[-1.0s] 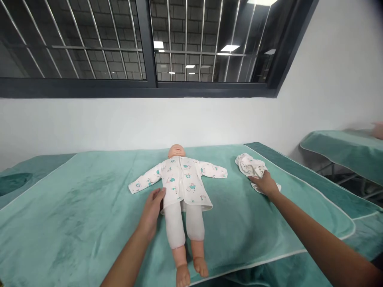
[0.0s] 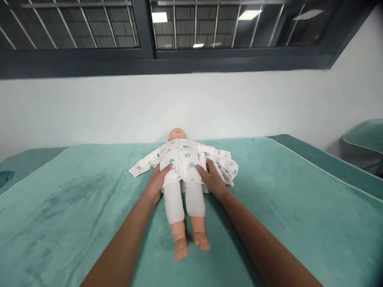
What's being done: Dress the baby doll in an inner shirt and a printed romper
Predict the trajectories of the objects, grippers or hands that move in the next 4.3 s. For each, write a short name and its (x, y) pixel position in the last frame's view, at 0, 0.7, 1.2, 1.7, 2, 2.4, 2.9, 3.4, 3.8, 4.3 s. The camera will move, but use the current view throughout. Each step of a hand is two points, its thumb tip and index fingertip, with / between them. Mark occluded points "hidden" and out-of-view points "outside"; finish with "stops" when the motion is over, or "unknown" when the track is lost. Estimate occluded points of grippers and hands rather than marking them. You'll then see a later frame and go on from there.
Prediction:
white printed baby pants: (223, 170) (192, 208) outside hidden hidden hidden hidden hidden hidden hidden
white printed baby shirt: (181, 160) (139, 205) stops
left hand: (172, 164)/(171, 159) (199, 193)/(194, 169) (164, 208)/(178, 221) (148, 202)/(151, 220) (131, 194)/(133, 202) (227, 286)/(201, 217) unknown
right hand: (198, 165)/(199, 160) (201, 203)/(193, 191) (200, 225)/(191, 207) (227, 212)/(219, 222) (232, 203)/(210, 200) (229, 188)/(219, 176) unknown

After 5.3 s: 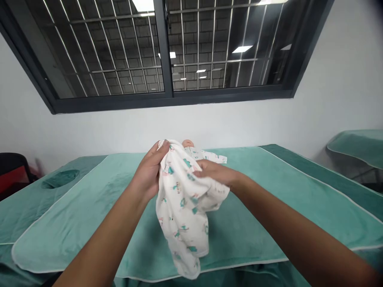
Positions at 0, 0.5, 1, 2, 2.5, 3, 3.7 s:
baby doll: (191, 150) (191, 150) (191, 150) (191, 150) (191, 150) (191, 150) (207, 159)
white printed baby pants: (184, 203) (195, 194) (198, 194) (184, 202) (190, 211) (195, 212) (198, 195)
left hand: (172, 143)/(173, 148) (183, 170)/(188, 160) (187, 175)/(190, 162) (180, 174)/(186, 169) (202, 182)/(203, 183) (210, 190)/(212, 187) (203, 173)/(204, 170)
right hand: (189, 172)/(185, 176) (203, 144)/(190, 157) (206, 152)/(191, 155) (194, 183)/(183, 179) (205, 194)/(200, 187) (213, 191)/(206, 187) (215, 179)/(208, 174)

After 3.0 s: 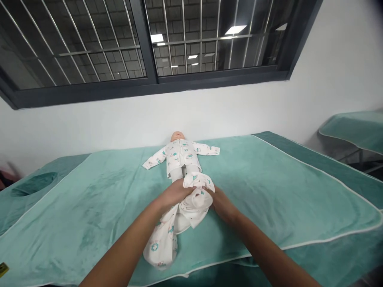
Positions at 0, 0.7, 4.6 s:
baby doll: (183, 162) (189, 156) (188, 161)
white printed baby pants: (182, 214) (187, 192) (191, 206)
left hand: (198, 188)/(201, 184) (192, 168)/(194, 164) (181, 209)/(179, 207)
right hand: (202, 187)/(196, 184) (205, 174)/(198, 168) (187, 191)/(190, 188)

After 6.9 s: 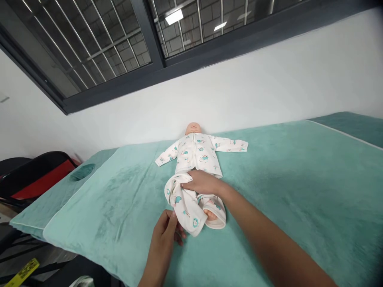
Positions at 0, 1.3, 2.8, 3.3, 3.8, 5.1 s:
left hand: (178, 212)/(179, 228) (180, 209)/(176, 204) (182, 204)/(184, 186) (178, 180)/(172, 178) (172, 174)/(175, 171) (202, 233)/(201, 215)
right hand: (181, 186)/(184, 184) (186, 206)/(186, 198) (187, 175)/(186, 173) (186, 184)/(187, 180) (197, 173)/(194, 171) (198, 201)/(198, 198)

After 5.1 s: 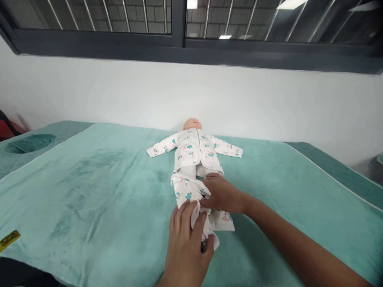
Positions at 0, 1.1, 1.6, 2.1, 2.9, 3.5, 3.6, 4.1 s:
white printed baby pants: (200, 204) (196, 203) (196, 204) (192, 202) (198, 212) (199, 204) stops
left hand: (204, 235)/(208, 217) (175, 216)/(174, 206) (188, 220)/(183, 224) (176, 191)/(175, 194) (185, 195)/(185, 192) (184, 183)/(183, 183) (190, 195)/(190, 186) (189, 193)/(191, 189)
right hand: (202, 201)/(202, 198) (197, 186)/(208, 189) (197, 188)/(206, 191) (199, 187)/(203, 190) (203, 194)/(199, 191) (190, 179)/(188, 180) (190, 176)/(188, 178) (186, 176)/(183, 178)

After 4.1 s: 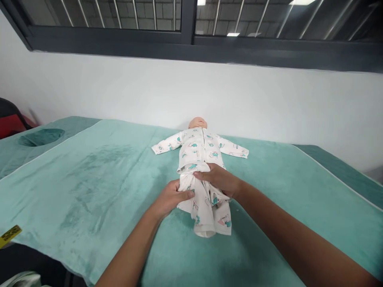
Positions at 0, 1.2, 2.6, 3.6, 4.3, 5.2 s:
white printed baby pants: (205, 203) (206, 214) (204, 203) (200, 195) stops
left hand: (196, 192)/(197, 188) (186, 202)/(187, 202) (182, 194)/(182, 182) (191, 164)/(192, 155) (163, 151)/(164, 152) (187, 169)/(186, 170)
right hand: (194, 175)/(190, 176) (209, 214)/(208, 207) (202, 185)/(203, 186) (202, 168)/(205, 160) (248, 160)/(251, 164) (218, 166)/(219, 168)

